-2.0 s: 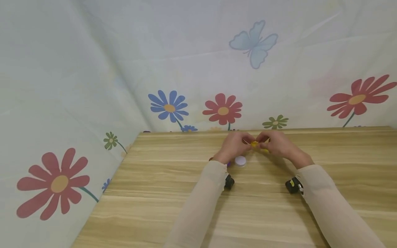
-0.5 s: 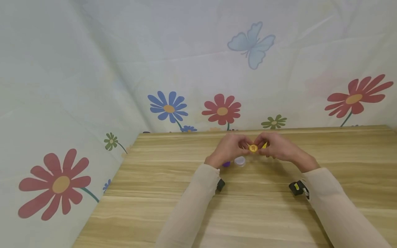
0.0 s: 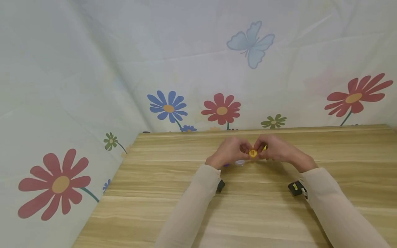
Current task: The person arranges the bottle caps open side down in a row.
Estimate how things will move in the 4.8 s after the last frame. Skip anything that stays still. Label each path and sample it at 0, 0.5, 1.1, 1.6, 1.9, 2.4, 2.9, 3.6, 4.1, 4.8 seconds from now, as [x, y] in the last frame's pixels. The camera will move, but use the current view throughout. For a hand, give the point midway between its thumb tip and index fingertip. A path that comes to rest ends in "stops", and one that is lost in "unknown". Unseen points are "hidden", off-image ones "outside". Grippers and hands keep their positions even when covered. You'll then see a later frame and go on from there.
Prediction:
left hand: [246, 154] [247, 157] [247, 158] [247, 159] [248, 154] [256, 146] [257, 147] [256, 149] [255, 146] [254, 143]
right hand: [251, 154] [250, 158] [251, 159] [251, 159] [252, 151] [258, 145] [261, 145] [259, 148] [257, 145] [259, 144]

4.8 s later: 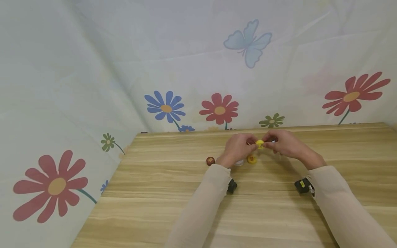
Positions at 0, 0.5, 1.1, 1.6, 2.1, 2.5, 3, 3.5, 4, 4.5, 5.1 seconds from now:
bright yellow bottle cap: [260, 144] [260, 143] [261, 146] [262, 152] [263, 157] [264, 158] stops
left hand: [252, 143] [253, 142] [254, 146] [254, 152] [256, 156] [257, 157] [257, 158] [258, 154] [265, 143] [266, 141] [267, 145]
right hand: [257, 144] [258, 141] [257, 147] [258, 153] [260, 157] [260, 158] [261, 158] [263, 152] [267, 144] [273, 142] [273, 144]

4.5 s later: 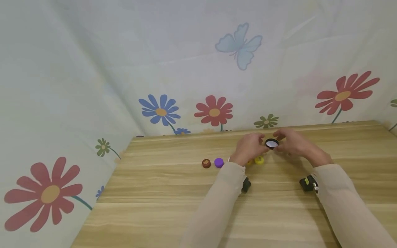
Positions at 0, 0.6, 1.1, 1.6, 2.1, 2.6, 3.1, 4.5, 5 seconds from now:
black cap with white liner: [272, 143] [271, 145] [267, 143] [268, 142] [269, 143] [268, 143] [270, 146] [273, 156] [274, 157]
left hand: [261, 142] [262, 146] [258, 143] [259, 141] [260, 141] [260, 143] [262, 146] [264, 155] [264, 156]
right hand: [268, 142] [268, 144] [266, 141] [267, 141] [267, 138] [265, 144] [266, 146] [270, 155] [271, 156]

